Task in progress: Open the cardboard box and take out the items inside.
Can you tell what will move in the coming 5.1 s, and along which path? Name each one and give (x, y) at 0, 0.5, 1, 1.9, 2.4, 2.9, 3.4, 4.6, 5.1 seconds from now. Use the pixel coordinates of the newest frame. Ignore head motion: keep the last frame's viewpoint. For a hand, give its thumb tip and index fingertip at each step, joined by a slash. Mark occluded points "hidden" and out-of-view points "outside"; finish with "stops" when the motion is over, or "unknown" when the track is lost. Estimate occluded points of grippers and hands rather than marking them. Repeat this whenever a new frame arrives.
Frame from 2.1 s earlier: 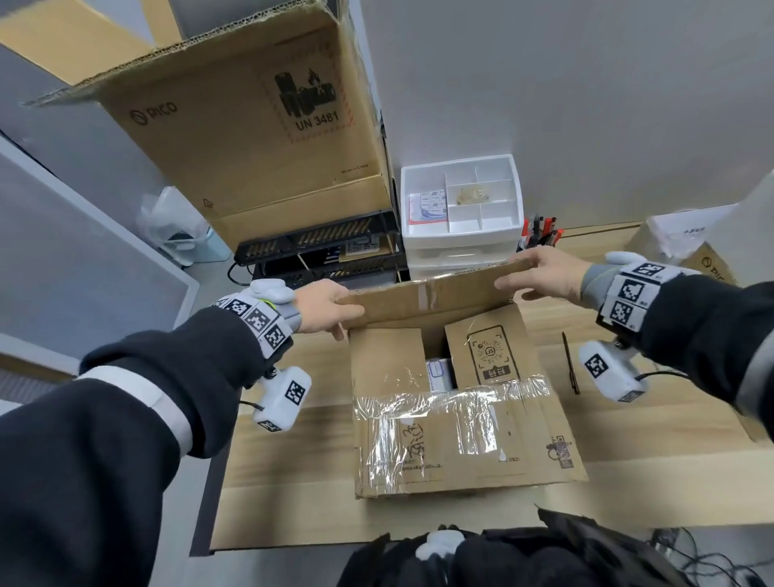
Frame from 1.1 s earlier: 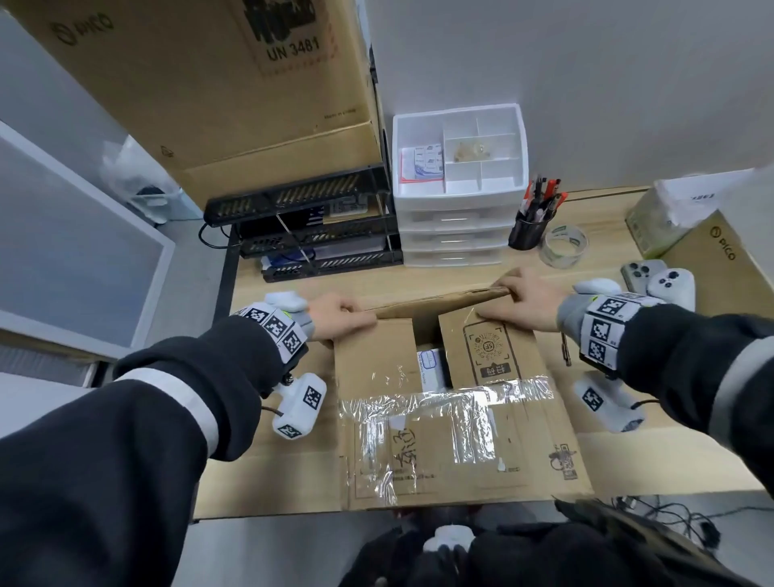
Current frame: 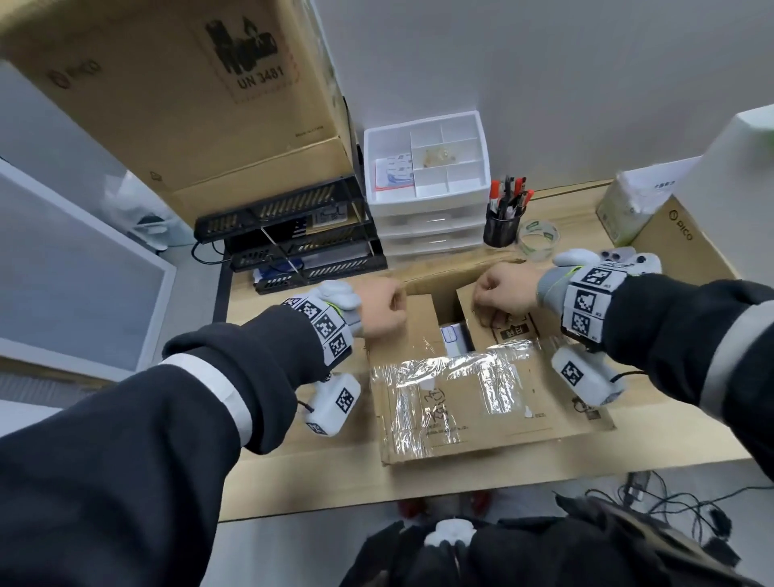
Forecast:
brown cardboard box: (478, 366) (480, 368) (492, 379) (469, 357) (482, 389) (479, 390) (476, 391) hidden hidden
left hand: (400, 314)/(398, 313) (424, 341)/(416, 340) (470, 446)/(456, 388) (482, 452)/(487, 442) (477, 428)/(455, 412) unknown
right hand: (478, 298)/(481, 318) (486, 318)/(497, 327) (503, 354)/(511, 358) (489, 362)/(490, 363) (466, 363)/(466, 368) unknown

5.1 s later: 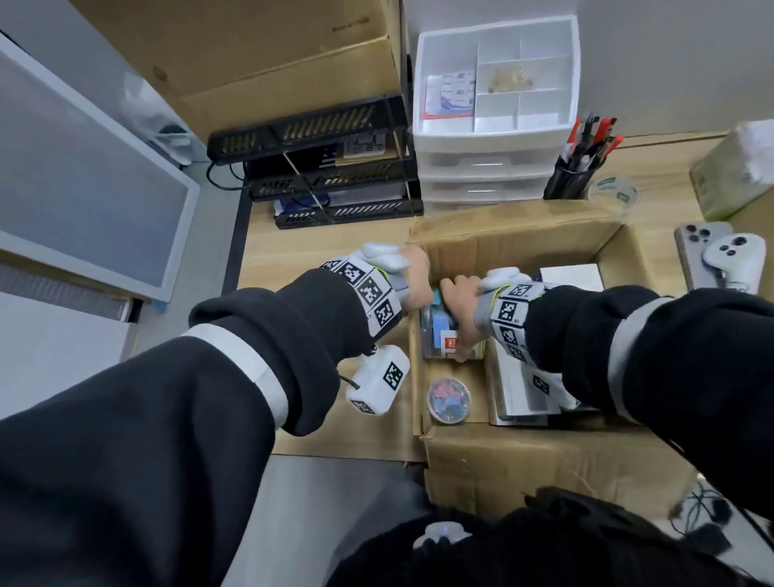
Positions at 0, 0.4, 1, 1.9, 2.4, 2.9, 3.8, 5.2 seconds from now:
large clear tub of binder clips: (447, 329) (453, 319) (473, 252) (397, 260) (398, 256) (394, 256) (282, 222) (282, 243)
small clear tub of colored pins: (449, 401) (449, 401) (449, 401) (449, 401) (445, 399) (452, 396) (426, 252) (313, 226)
right hand: (460, 364)/(453, 299) (461, 360)/(457, 295) (480, 300)/(478, 212) (467, 376)/(457, 331) (476, 412)/(441, 386) (454, 405)/(434, 387) (420, 243)/(426, 245) (309, 225)/(330, 222)

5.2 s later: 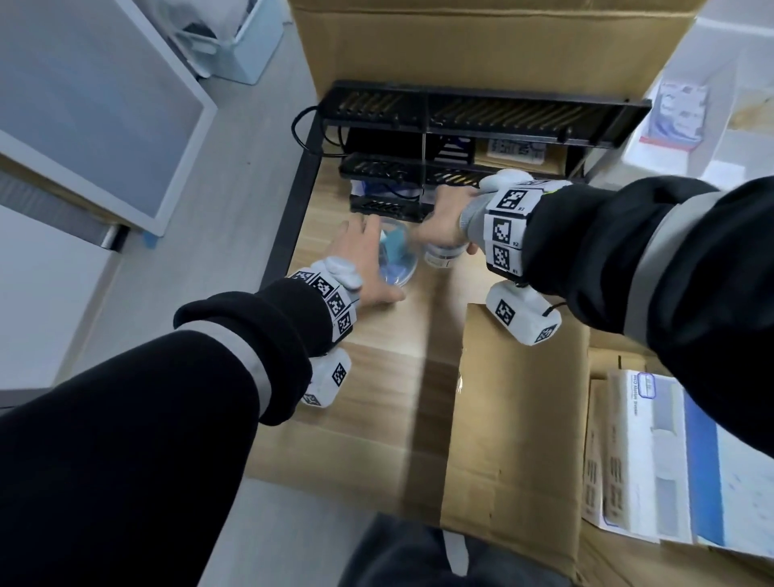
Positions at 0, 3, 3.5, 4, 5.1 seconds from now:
small clear tub of colored pins: (443, 247) (387, 224) stops
box stack with white and blue Anker box: (732, 484) (732, 484) (736, 473) (740, 462) (696, 442)
pair of slim white boxes with grey picture: (648, 454) (652, 468) (650, 464) (647, 460) (601, 434)
left hand: (407, 295)/(376, 241) (674, 445)/(623, 410) unknown

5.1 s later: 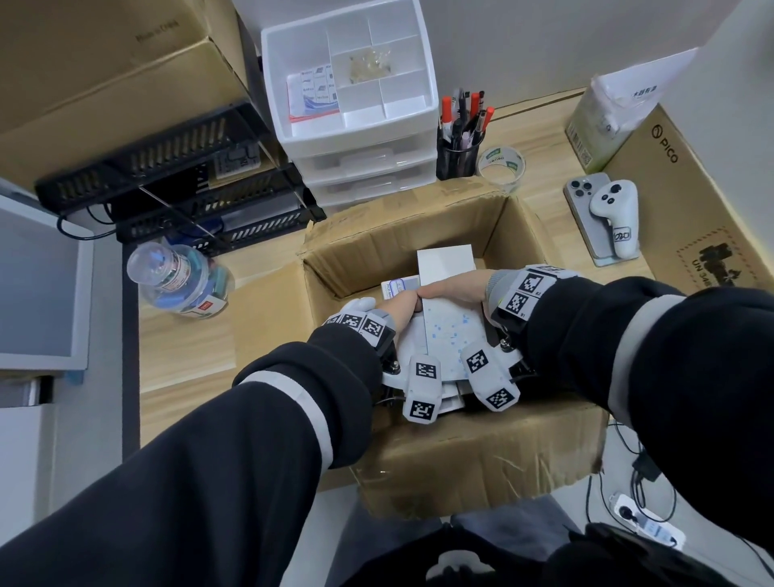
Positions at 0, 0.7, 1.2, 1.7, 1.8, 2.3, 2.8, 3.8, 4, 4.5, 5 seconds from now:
box stack with white and blue Anker box: (452, 315) (445, 314) (427, 318) (423, 320) (425, 319) (427, 315) (439, 294) (132, 237) (98, 312) (169, 383) (185, 371)
pair of slim white boxes with grey picture: (411, 345) hidden hidden (423, 364) (423, 363) (426, 365) (441, 366) (213, 362) (188, 408) (240, 433) (253, 419)
right hand: (415, 291)/(439, 310) (422, 298)/(431, 301) (398, 299)/(417, 304) (399, 295)/(409, 311) (401, 294)/(406, 310) (404, 280)/(403, 298) (407, 250)/(404, 282) outside/(52, 247) outside/(32, 321) (90, 381)/(140, 384) (108, 368)/(150, 359)

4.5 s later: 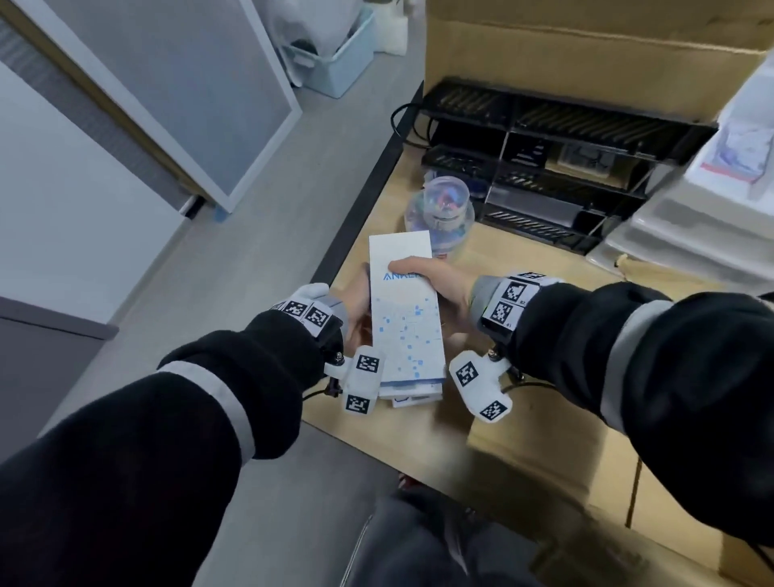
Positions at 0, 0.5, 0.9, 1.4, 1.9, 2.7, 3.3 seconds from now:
box stack with white and blue Anker box: (406, 310) (415, 306) (423, 302) (413, 292) (407, 286) (514, 197) (591, 230)
pair of slim white boxes with grey picture: (409, 387) (421, 382) (421, 369) (411, 343) stops
left hand: (388, 266)/(400, 293) (369, 246)/(374, 269) (418, 240)/(405, 253) (401, 235)/(390, 253) (379, 241)/(363, 253) (464, 175)/(457, 192) (548, 216)/(542, 219)
right hand: (382, 272)/(388, 294) (389, 268)/(403, 278) (441, 278)/(454, 292) (412, 315)/(425, 326) (421, 296)/(431, 321) (560, 183)/(549, 208) (629, 223)/(624, 235)

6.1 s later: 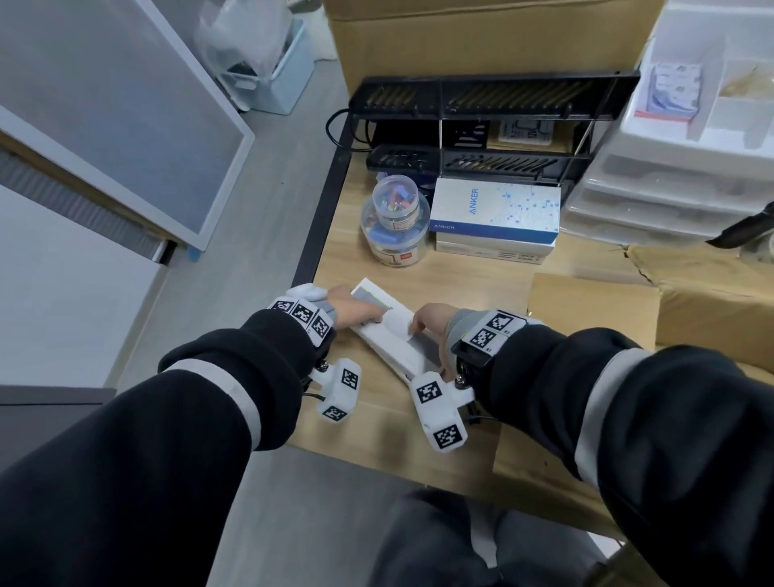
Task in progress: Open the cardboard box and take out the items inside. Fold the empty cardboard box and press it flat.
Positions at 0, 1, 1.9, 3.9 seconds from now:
pair of slim white boxes with grey picture: (394, 333) (408, 287) (521, 221) (524, 166)
left hand: (386, 320)/(362, 316) (392, 246)/(373, 278) (487, 209)/(487, 229) (573, 246)/(563, 261)
right hand: (412, 332)/(417, 332) (445, 269)/(453, 267) (562, 182)/(572, 192) (643, 152)/(612, 184)

